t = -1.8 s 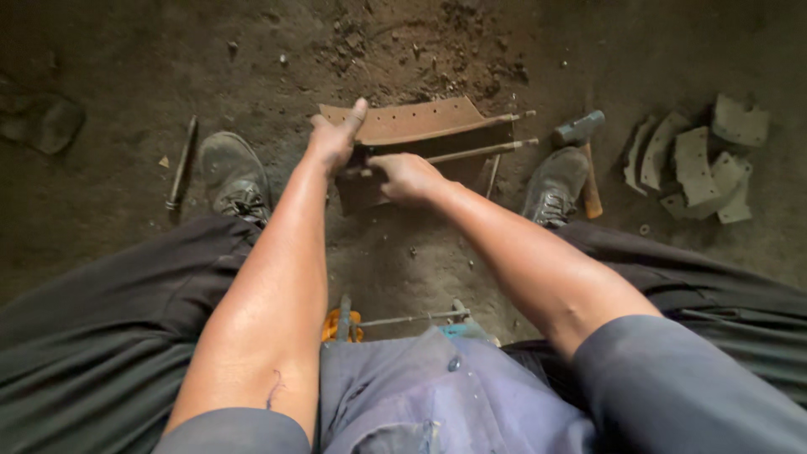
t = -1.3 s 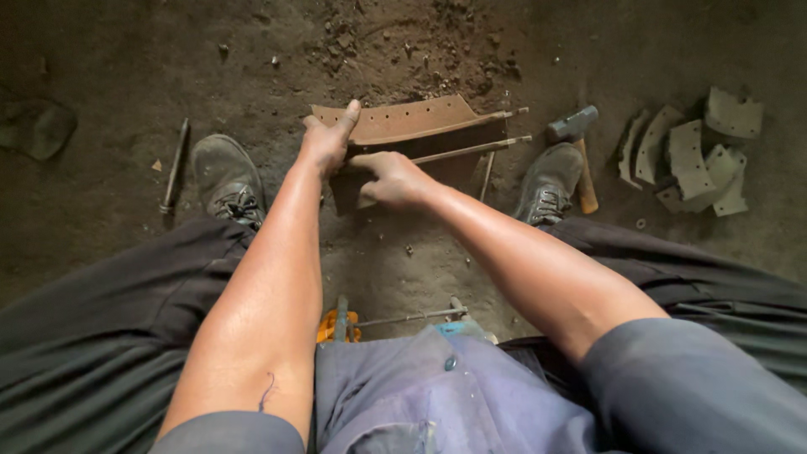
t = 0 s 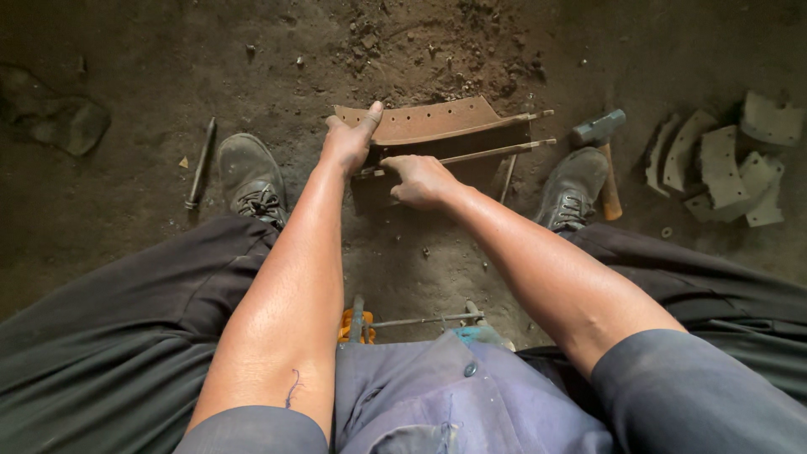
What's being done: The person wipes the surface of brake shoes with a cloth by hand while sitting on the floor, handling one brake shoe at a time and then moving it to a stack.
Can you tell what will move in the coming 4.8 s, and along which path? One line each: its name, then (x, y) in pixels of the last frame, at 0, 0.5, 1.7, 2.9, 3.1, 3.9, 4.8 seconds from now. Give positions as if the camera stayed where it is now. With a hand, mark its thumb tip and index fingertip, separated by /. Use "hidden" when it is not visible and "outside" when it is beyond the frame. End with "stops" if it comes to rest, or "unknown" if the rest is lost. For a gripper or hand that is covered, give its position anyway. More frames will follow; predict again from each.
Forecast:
right hand: (398, 191)/(385, 160) (388, 202)/(376, 161) (396, 191)/(375, 163) (386, 190)/(366, 160) (384, 196)/(367, 169) (395, 191)/(375, 159) (384, 189)/(365, 161)

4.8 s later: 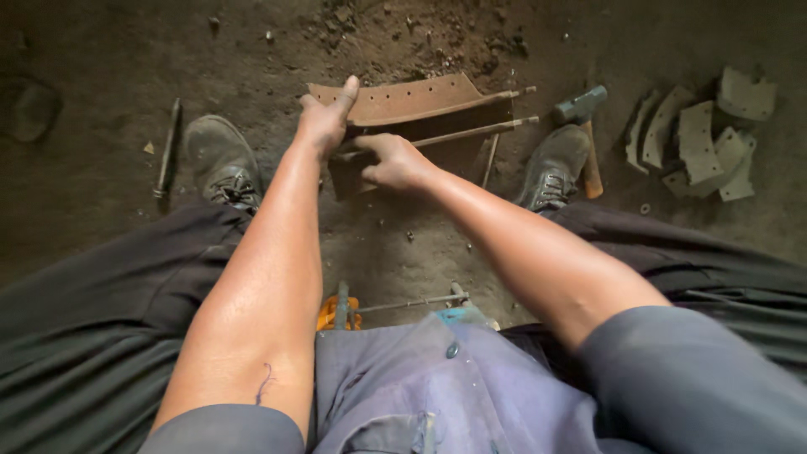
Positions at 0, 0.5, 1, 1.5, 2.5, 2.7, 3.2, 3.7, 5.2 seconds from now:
right hand: (366, 176)/(346, 147) (370, 182)/(353, 154) (383, 173)/(362, 142) (377, 172)/(347, 143) (369, 167)/(345, 146) (380, 179)/(357, 150) (387, 180)/(370, 142) (366, 182)/(359, 147) (363, 150)/(365, 157)

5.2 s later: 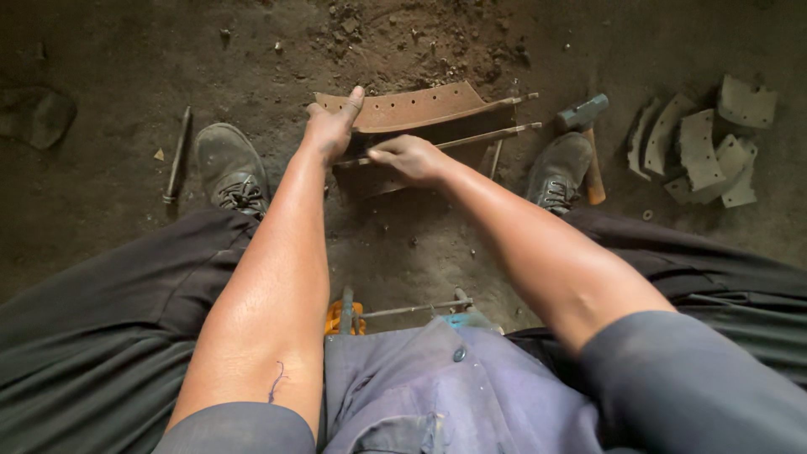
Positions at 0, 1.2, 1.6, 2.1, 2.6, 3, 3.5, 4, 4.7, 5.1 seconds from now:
small grey cloth: (366, 159) (359, 144) (356, 150) (435, 138) (361, 148) (436, 141) (428, 138) (394, 140) (369, 152) (425, 149)
left hand: (360, 93)/(319, 107) (362, 95)/(322, 100) (357, 97)/(309, 93) (362, 101)/(303, 95) (363, 101)/(302, 98) (366, 104)/(302, 97) (363, 104)/(301, 98) (370, 109)/(302, 96) stops
right hand: (368, 156)/(369, 162) (369, 150)/(365, 160) (365, 158)/(350, 155) (410, 185)/(402, 131) (372, 201)/(372, 142) (432, 181)/(435, 132) (436, 169)/(414, 136) (406, 162)/(394, 136) (383, 173)/(373, 143) (438, 168)/(442, 156)

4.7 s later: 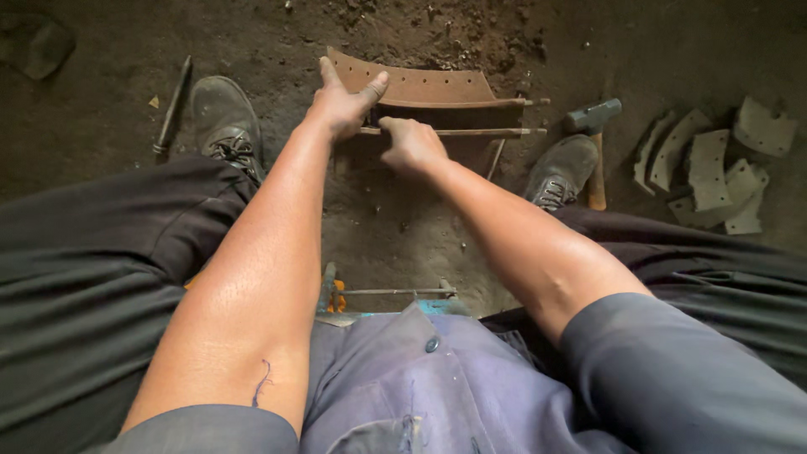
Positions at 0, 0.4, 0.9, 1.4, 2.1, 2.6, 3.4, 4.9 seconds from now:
small grey cloth: (377, 130) (436, 135) (458, 130) (432, 129) (449, 124) (383, 123) (440, 123) (445, 129)
left hand: (386, 82)/(315, 59) (388, 85)/(316, 57) (393, 86)/(318, 57) (391, 90)/(316, 58) (391, 94)/(317, 52) (392, 96)/(319, 55) (396, 96)/(323, 52) (400, 90)/(325, 54)
right hand: (389, 154)/(382, 122) (446, 157)/(451, 146) (471, 134)/(473, 140) (445, 132)/(448, 137) (460, 138)/(466, 128) (393, 157)/(389, 119) (459, 128)/(460, 132) (461, 152)/(465, 139)

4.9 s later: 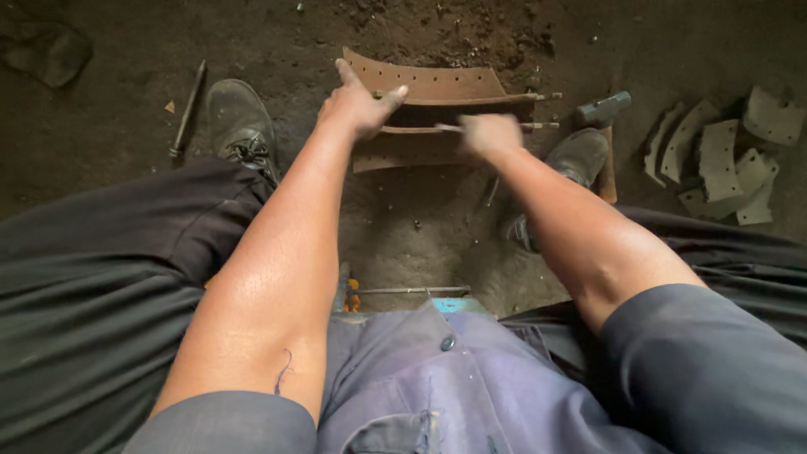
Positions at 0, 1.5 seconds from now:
small grey cloth: (450, 127) (416, 130)
left hand: (405, 90)/(330, 55) (387, 91)/(339, 92)
right hand: (467, 151)/(470, 137) (428, 161)/(420, 136)

